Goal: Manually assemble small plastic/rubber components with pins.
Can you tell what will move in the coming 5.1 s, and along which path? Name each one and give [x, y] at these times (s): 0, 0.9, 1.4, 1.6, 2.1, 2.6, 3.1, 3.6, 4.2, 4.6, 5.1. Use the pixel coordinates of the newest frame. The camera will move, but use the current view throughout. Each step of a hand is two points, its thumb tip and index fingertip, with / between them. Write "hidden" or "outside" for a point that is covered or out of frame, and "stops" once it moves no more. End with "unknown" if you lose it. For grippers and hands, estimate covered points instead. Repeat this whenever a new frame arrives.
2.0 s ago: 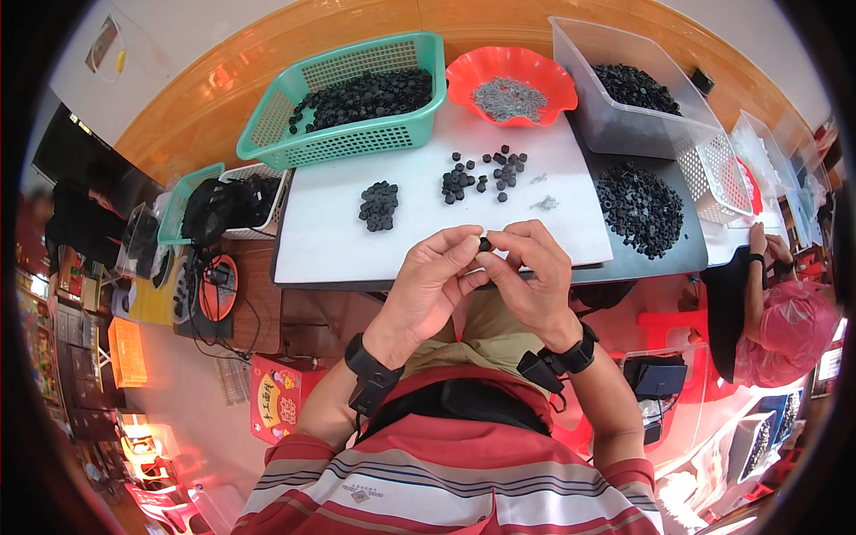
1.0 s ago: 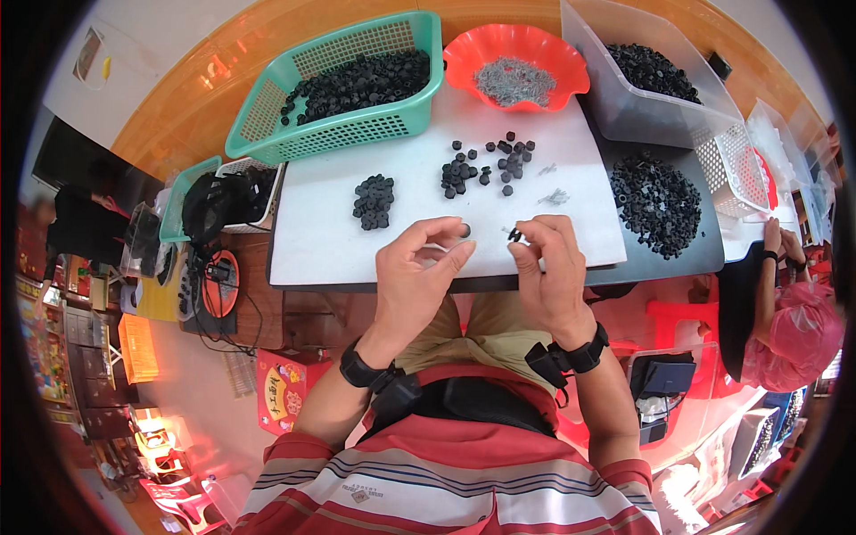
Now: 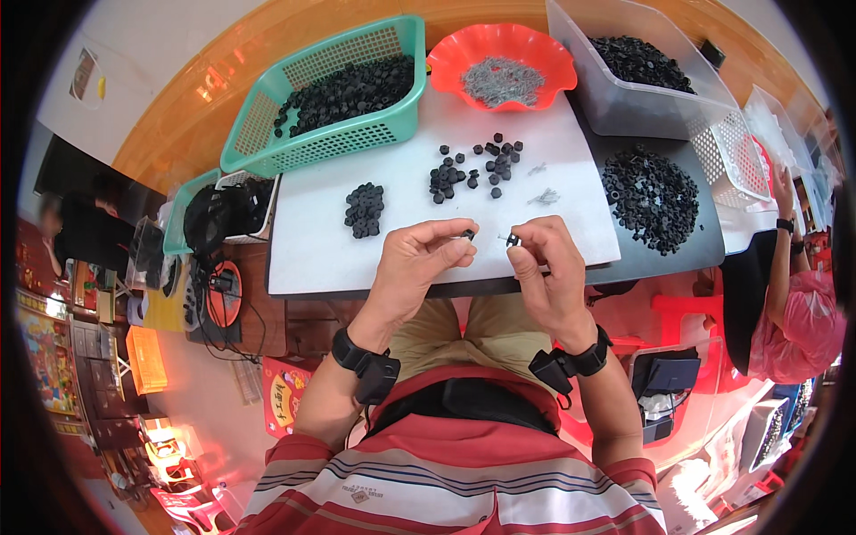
small black round cap: [468, 235] [468, 238] [468, 237] [470, 238] [475, 243] [482, 242] [488, 249] [496, 252] [493, 273] [489, 280] [414, 203]
small black insert with metal pin: [514, 241] [486, 245] [479, 240] [479, 241] [481, 246] [486, 245] [492, 250] [499, 254] [496, 274] [492, 281] [417, 202]
left hand: [465, 245]/[471, 227] [449, 237]/[458, 228] [446, 236]/[458, 227] [449, 237]/[460, 228] [460, 244]/[469, 233] [468, 244]/[477, 233] [477, 252]/[484, 239] [491, 259]/[495, 246] [489, 277]/[483, 253] [482, 281]/[477, 262] [418, 212]/[412, 200]
right hand: [507, 251]/[515, 231] [485, 257]/[489, 236] [478, 254]/[484, 233] [479, 255]/[484, 234] [481, 256]/[484, 234] [488, 256]/[489, 234] [495, 260]/[494, 238] [496, 265]/[500, 249] [491, 285]/[487, 269] [482, 294]/[482, 274] [482, 284]/[480, 262]

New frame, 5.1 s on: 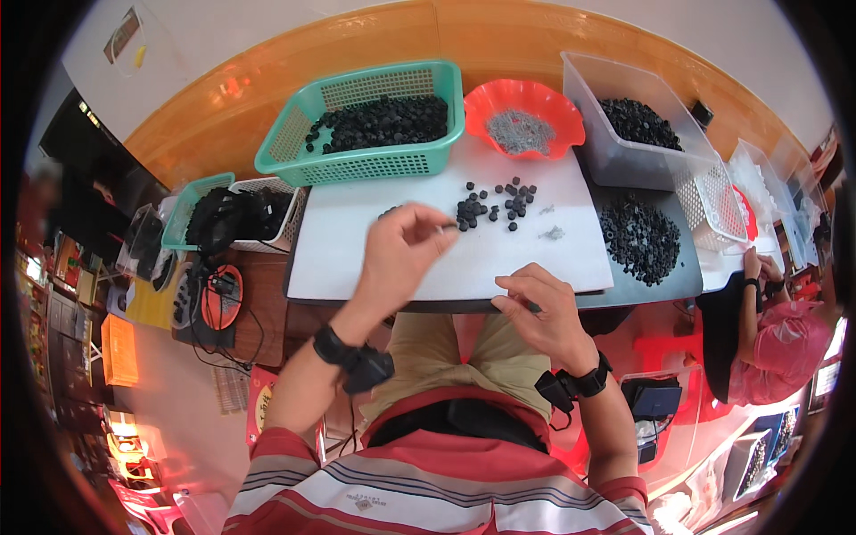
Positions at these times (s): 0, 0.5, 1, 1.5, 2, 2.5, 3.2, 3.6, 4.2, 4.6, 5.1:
bunch of black round caps: [494, 205] [494, 205] [494, 205] [494, 205] [494, 205] [488, 208] [468, 208] [443, 220] [416, 222] [408, 228] [432, 223]
left hand: [449, 236]/[444, 225] [427, 154]/[420, 134] [483, 239]/[479, 221] [473, 273]/[470, 258] [456, 287]/[453, 278] [457, 297]/[454, 290] [449, 296]/[444, 289] [449, 296]/[445, 289] [444, 296]/[441, 287] [444, 288]/[440, 279] [464, 280]/[460, 271]
right hand: [499, 302]/[499, 283] [519, 285]/[519, 271] [547, 248]/[546, 236] [538, 208]/[532, 198] [539, 199]/[526, 190] [516, 195]/[510, 182] [458, 219]/[466, 190] [435, 229]/[438, 205] [414, 230]/[410, 213] [405, 223]/[401, 213] [624, 122]/[623, 114]

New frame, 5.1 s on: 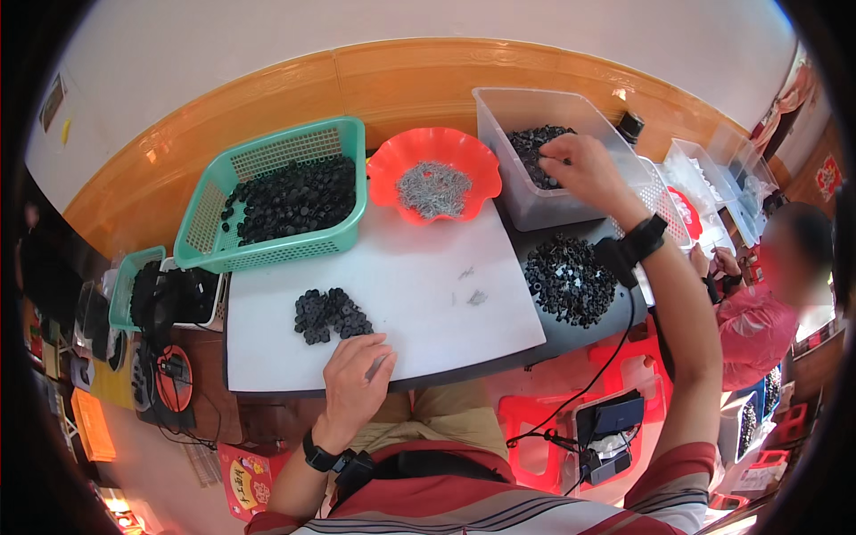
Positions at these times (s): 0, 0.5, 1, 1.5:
left hand: [390, 357]/[385, 349] [415, 340]/[413, 333] [395, 333]/[389, 324] [390, 325]/[383, 314]
right hand: [543, 164]/[542, 153] [539, 181]/[537, 156] [541, 190]/[541, 173] [554, 186]/[549, 173]

